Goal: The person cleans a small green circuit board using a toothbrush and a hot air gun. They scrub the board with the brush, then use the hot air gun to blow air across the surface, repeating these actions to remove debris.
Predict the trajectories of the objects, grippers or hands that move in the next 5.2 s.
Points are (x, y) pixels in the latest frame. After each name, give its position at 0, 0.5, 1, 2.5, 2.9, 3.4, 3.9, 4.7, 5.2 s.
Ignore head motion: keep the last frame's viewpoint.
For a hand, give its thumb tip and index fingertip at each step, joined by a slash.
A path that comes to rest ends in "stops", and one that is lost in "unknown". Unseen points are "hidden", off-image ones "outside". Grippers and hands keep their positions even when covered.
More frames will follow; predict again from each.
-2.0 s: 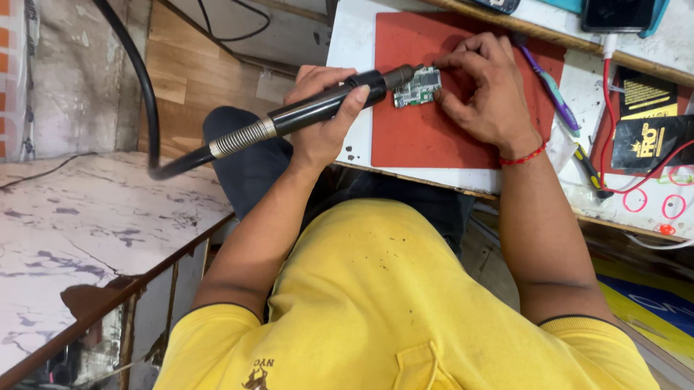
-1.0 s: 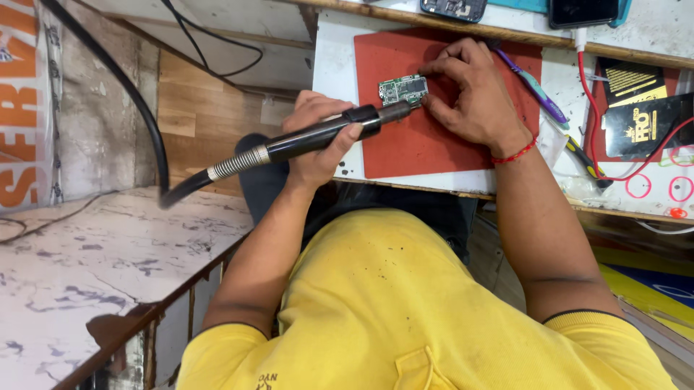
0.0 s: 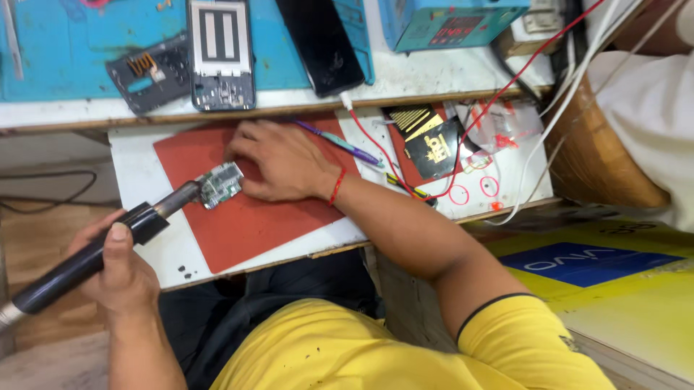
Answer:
black hot air gun: (92, 256) (89, 272) (99, 270) (87, 265) (108, 264) (99, 265) (106, 264) (91, 258) (107, 268)
small green circuit board: (220, 184) (210, 189) (215, 189) (210, 181) (211, 176) (214, 184) (212, 175) (220, 164) (221, 166)
left hand: (122, 234)/(109, 222) (129, 237)/(122, 227) (141, 234)/(131, 224) (138, 229)/(123, 218) (159, 225)/(141, 214) (158, 231)/(137, 217) (150, 226)/(130, 215) (147, 222)/(130, 212) (151, 229)/(132, 216)
right hand: (238, 183)/(230, 160) (236, 184)/(225, 169) (246, 182)/(229, 169) (248, 172)/(229, 160) (247, 173)/(231, 158) (244, 176)/(227, 162) (247, 172)/(232, 159) (242, 181)/(230, 154) (248, 178)/(237, 157)

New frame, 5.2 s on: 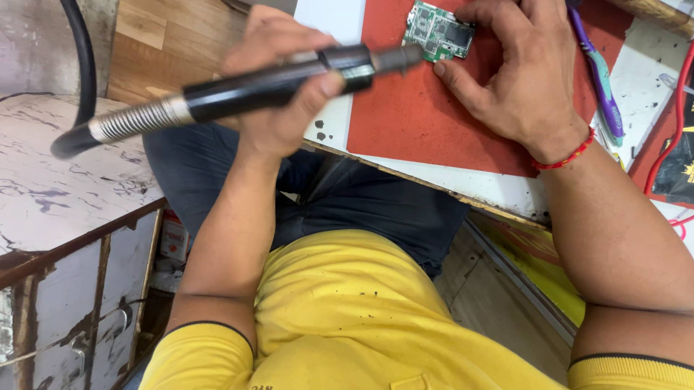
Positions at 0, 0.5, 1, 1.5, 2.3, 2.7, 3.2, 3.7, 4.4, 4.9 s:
black hot air gun: (266, 87) (282, 90) (269, 74) (276, 88) (272, 73) (264, 73) (269, 81) (272, 89) (258, 69) (216, 82)
small green circuit board: (439, 31) (424, 59) (424, 58) (415, 52) (415, 66) (419, 48) (419, 49) (430, 34) (427, 58) (422, 48)
left hand: (338, 68)/(320, 34) (350, 83)/(337, 45) (350, 79)/(333, 44) (352, 78)/(335, 41) (354, 68)/(338, 33) (345, 76)/(327, 36) (346, 65)/(326, 28) (340, 67)/(318, 35) (330, 45)/(333, 17) (292, 52)/(292, 51)
right hand: (456, 69)/(471, 30) (449, 89)/(451, 43) (458, 65)/(458, 31) (457, 66)/(458, 30) (451, 78)/(457, 41) (458, 63)/(466, 27) (445, 79)/(454, 31) (454, 64)/(464, 23) (451, 80)/(452, 33) (468, 62)/(461, 24)

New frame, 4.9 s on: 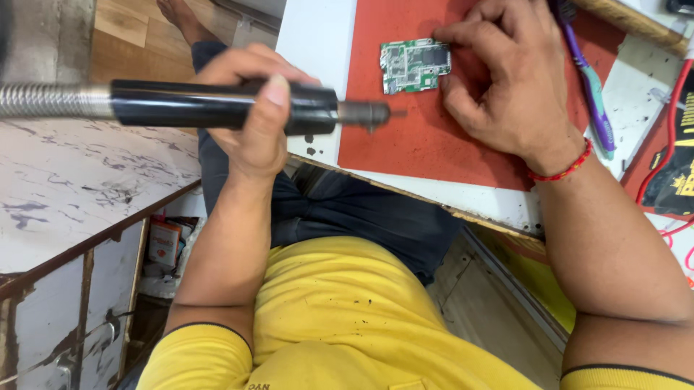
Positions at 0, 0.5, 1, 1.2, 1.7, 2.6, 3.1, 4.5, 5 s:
black hot air gun: (208, 106) (231, 100) (232, 89) (245, 103) (242, 89) (239, 88) (235, 78) (265, 89) (272, 95)
small green circuit board: (415, 66) (420, 59) (419, 55) (421, 50) (422, 50) (421, 49) (421, 51) (409, 59) (408, 64)
left hand: (284, 76)/(285, 73) (286, 65)/(283, 58) (297, 57)/(289, 50) (305, 65)/(292, 57) (309, 61)/(296, 48) (311, 64)/(300, 46) (304, 58)/(293, 45) (337, 77)/(326, 46) (345, 86)/(331, 48)
right hand: (462, 80)/(453, 43) (471, 80)/(463, 50) (467, 80)/(465, 49) (469, 79)/(467, 49) (470, 76)/(468, 44) (459, 67)/(461, 30) (456, 68)/(458, 35) (447, 77)/(452, 45) (448, 78)/(450, 46)

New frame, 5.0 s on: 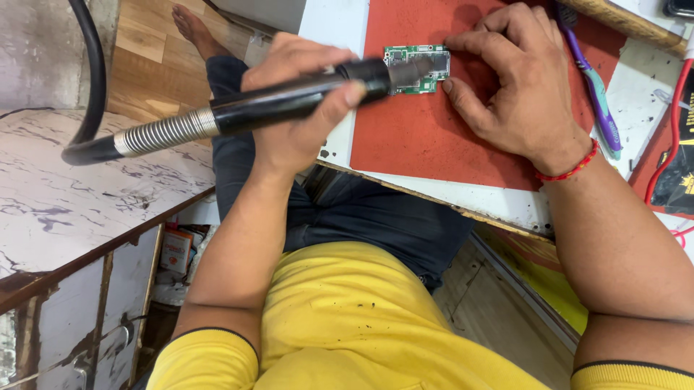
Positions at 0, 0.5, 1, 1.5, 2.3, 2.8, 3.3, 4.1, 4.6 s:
black hot air gun: (288, 101) (286, 98) (280, 91) (288, 106) (282, 86) (278, 89) (285, 103) (278, 83) (275, 83)
left hand: (359, 92)/(345, 55) (362, 94)/(348, 59) (355, 89)/(342, 58) (357, 89)/(342, 58) (356, 88)/(341, 57) (349, 80)/(332, 49) stops

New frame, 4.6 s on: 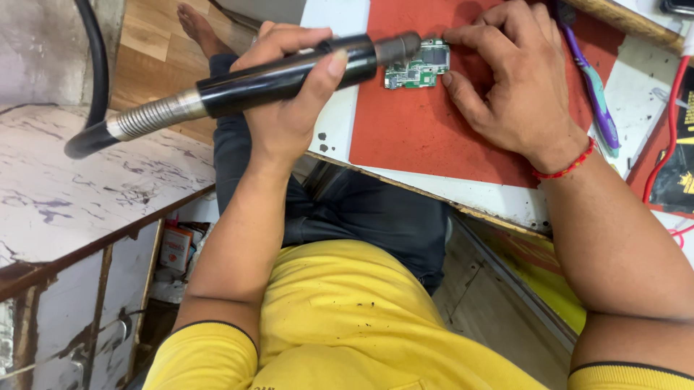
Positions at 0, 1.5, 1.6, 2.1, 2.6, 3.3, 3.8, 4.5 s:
black hot air gun: (276, 80) (289, 84) (300, 99) (299, 114) (279, 65) (267, 74) (272, 72) (278, 85)
small green circuit board: (418, 65) (428, 64) (427, 62) (439, 61) (432, 41) (414, 51) (415, 54) (422, 61)
left hand: (348, 74)/(332, 48) (359, 75)/(343, 56) (360, 75)/(344, 55) (356, 80)/(340, 65) (341, 54)/(327, 33) (332, 62)/(320, 43) (341, 62)/(325, 43) (347, 67)/(331, 53)
right hand: (455, 79)/(456, 46) (455, 74)/(457, 37) (459, 73)/(461, 37) (468, 71)/(469, 30) (462, 60)/(464, 14) (449, 68)/(449, 27) (447, 67)/(451, 26) (451, 69)/(453, 32)

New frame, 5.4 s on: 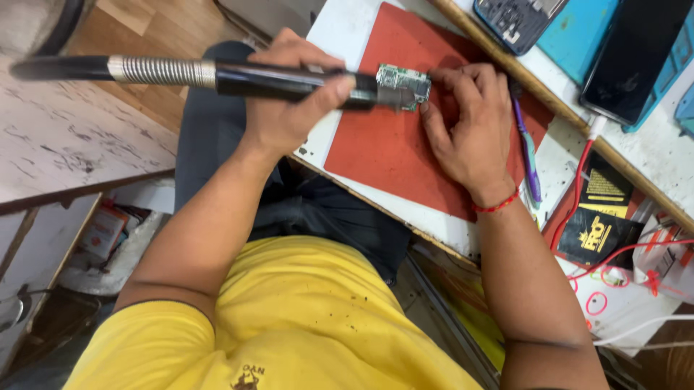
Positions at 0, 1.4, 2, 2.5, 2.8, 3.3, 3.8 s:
black hot air gun: (284, 83) (290, 76) (283, 70) (261, 53) (259, 55) (255, 65) (259, 65)
small green circuit board: (403, 86) (404, 80) (402, 76) (376, 73) stops
left hand: (349, 80)/(335, 61) (356, 75)/(341, 58) (351, 66)/(335, 48) (325, 60)/(314, 41) (321, 56)/(311, 35) (322, 64)/(312, 43) (323, 65)/(313, 50)
right hand: (419, 96)/(424, 59) (419, 86)/(426, 52) (428, 96)/(434, 68) (483, 174)/(492, 160) (449, 203)/(455, 188) (447, 221)/(452, 201) (455, 160)/(467, 126)

